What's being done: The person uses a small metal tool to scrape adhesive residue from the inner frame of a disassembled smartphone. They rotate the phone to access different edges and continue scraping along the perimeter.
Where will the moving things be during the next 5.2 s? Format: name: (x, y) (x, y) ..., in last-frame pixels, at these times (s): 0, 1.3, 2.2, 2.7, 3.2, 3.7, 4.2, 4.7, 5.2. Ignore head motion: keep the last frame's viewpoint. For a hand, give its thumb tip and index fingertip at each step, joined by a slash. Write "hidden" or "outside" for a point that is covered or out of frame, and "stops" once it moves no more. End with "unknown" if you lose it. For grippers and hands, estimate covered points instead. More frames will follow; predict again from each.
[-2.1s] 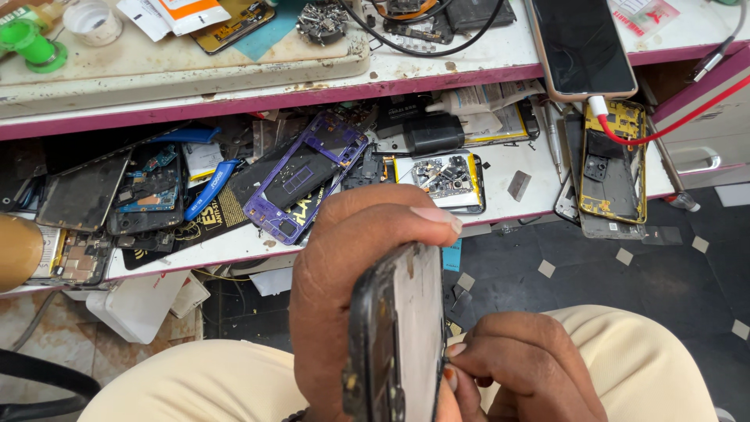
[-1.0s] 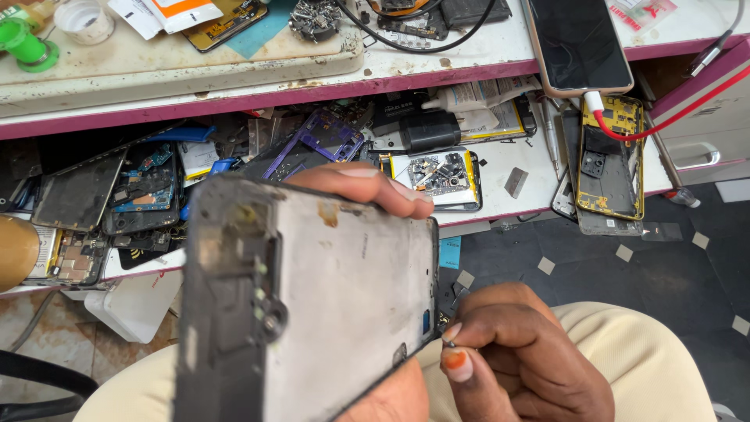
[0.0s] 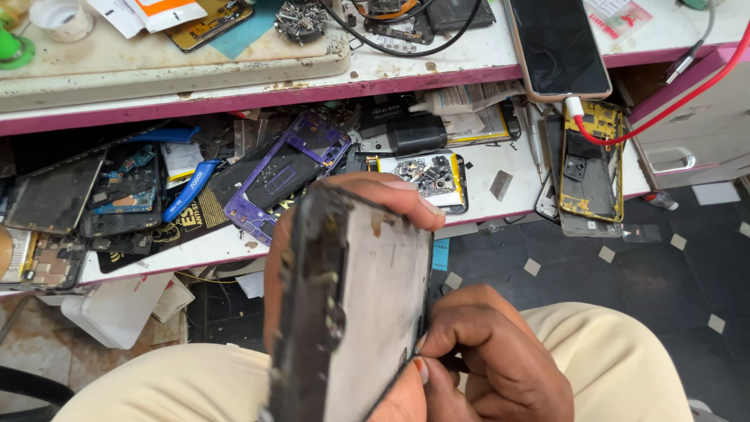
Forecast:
disassembled smartphone frame: (357, 305) (359, 315) (352, 290) (330, 257) (422, 258) (458, 264) (377, 263) (246, 245) (265, 245)
black metal tweezers: (451, 363) (451, 361) (480, 263) (460, 264) (439, 240) (410, 205) (403, 214) (381, 243) (391, 251)
left hand: (381, 275)/(377, 198) (401, 292)/(390, 201) (282, 208)/(389, 238) (212, 174)/(386, 191) (351, 192)/(479, 229) (406, 206)/(495, 238) (241, 176)/(447, 189) (64, 121)/(359, 166) (111, 134)/(367, 177)
right hand: (421, 354)/(431, 341) (427, 352)/(438, 343) (548, 286)/(558, 275) (483, 276)/(486, 274) (486, 271)/(485, 269) (481, 264)/(489, 255) (523, 263)/(517, 271) (571, 231)/(613, 191) (590, 152)/(643, 8)

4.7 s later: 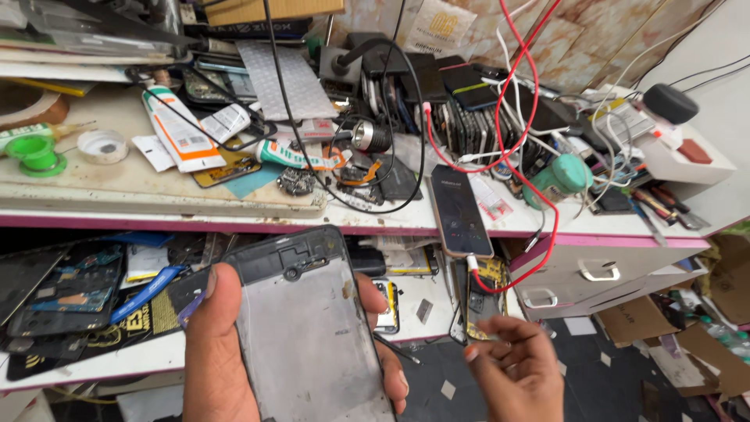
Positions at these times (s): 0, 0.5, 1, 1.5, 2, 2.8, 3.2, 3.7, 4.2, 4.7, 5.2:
disassembled smartphone frame: (307, 346) (309, 347) (313, 347) (313, 348) (305, 360) (331, 340) (383, 362) (373, 355) (359, 350) (402, 358) (368, 353)
black metal tweezers: (389, 346) (389, 352) (392, 351) (387, 348) (390, 356) (419, 360) (434, 410) (424, 383) (553, 349) (494, 352) (500, 300)
left hand: (210, 263)/(374, 301) (217, 268)/(374, 307) (219, 267)/(374, 303) (216, 269)/(369, 300) (197, 277)/(368, 303) (232, 252)/(400, 306) (335, 279)/(426, 355) (327, 275)/(428, 332) (329, 280)/(397, 287) (381, 295)/(419, 283) (349, 281)/(389, 279)
right hand: (475, 349)/(497, 320) (481, 294)/(499, 219) (485, 292)/(511, 219) (482, 295)/(505, 221) (592, 381)/(592, 354) (588, 344)/(564, 324) (432, 378)/(417, 350) (435, 395)/(419, 345) (511, 340)/(505, 327) (504, 336)/(512, 311) (498, 313)/(500, 302)

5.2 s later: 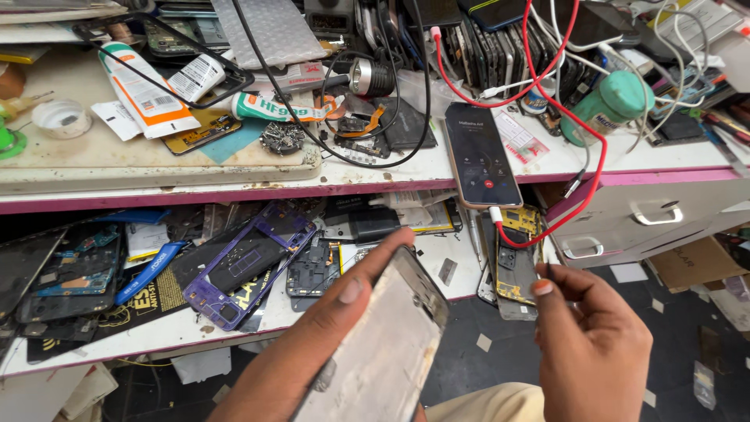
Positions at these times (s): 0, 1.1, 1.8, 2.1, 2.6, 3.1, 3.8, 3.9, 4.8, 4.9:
disassembled smartphone frame: (377, 352) (456, 374) (453, 377) (453, 382) (441, 380) (438, 380) (417, 383) (415, 381) (415, 346) (421, 291)
black metal tweezers: (545, 270) (562, 352) (548, 365) (547, 367) (505, 372) (494, 382) (427, 396) (444, 389) (571, 337) (560, 331)
left hand: (346, 271)/(403, 257) (386, 368)/(472, 300) (392, 326)/(487, 303) (409, 330)/(489, 305) (388, 327)/(472, 301) (387, 323)/(463, 302) (377, 317)/(462, 301) (369, 315)/(463, 307) (349, 303)/(407, 292) (405, 362)/(400, 289)
right hand: (543, 285)/(544, 271) (576, 375)/(578, 342) (521, 347)/(529, 337) (521, 345)/(533, 340) (505, 390)/(511, 354) (492, 371)/(486, 326) (435, 391)/(447, 377) (451, 402)/(462, 381) (551, 322)/(533, 306) (545, 318)/(525, 303)

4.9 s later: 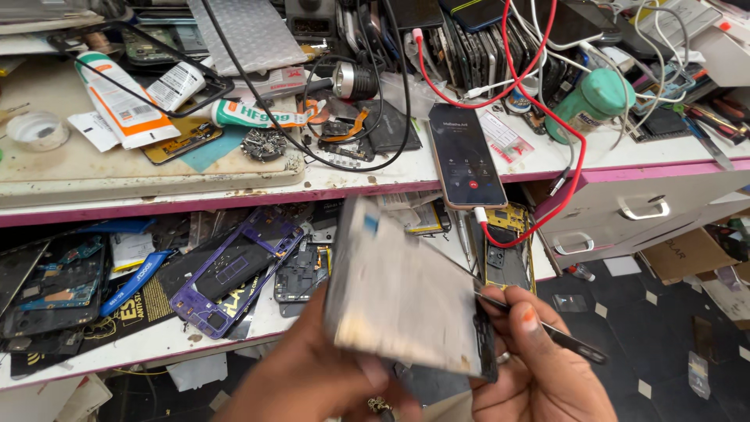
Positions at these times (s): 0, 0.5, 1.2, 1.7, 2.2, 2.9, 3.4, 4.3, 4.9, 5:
disassembled smartphone frame: (404, 293) (275, 274) (170, 332) (209, 340) (257, 320) (317, 328) (307, 317) (387, 332) (403, 353) (410, 358)
black metal tweezers: (545, 328) (488, 376) (549, 348) (427, 403) (402, 378) (449, 372) (460, 378) (459, 329) (474, 327) (482, 326)
left hand: (384, 368)/(383, 291) (244, 361)/(317, 215) (54, 355)/(253, 238) (125, 320)/(271, 308) (167, 317)/(341, 231) (250, 334)/(396, 292) (272, 319)/(386, 279) (384, 345)/(435, 314) (420, 378)/(446, 348) (435, 388)/(442, 349)
right hand: (530, 316)/(510, 301) (496, 386)/(448, 360) (503, 339)/(449, 331) outside/(421, 386) (417, 405)/(405, 374) (447, 378)/(462, 355) (488, 350)/(484, 342) (505, 326)/(499, 313) stops

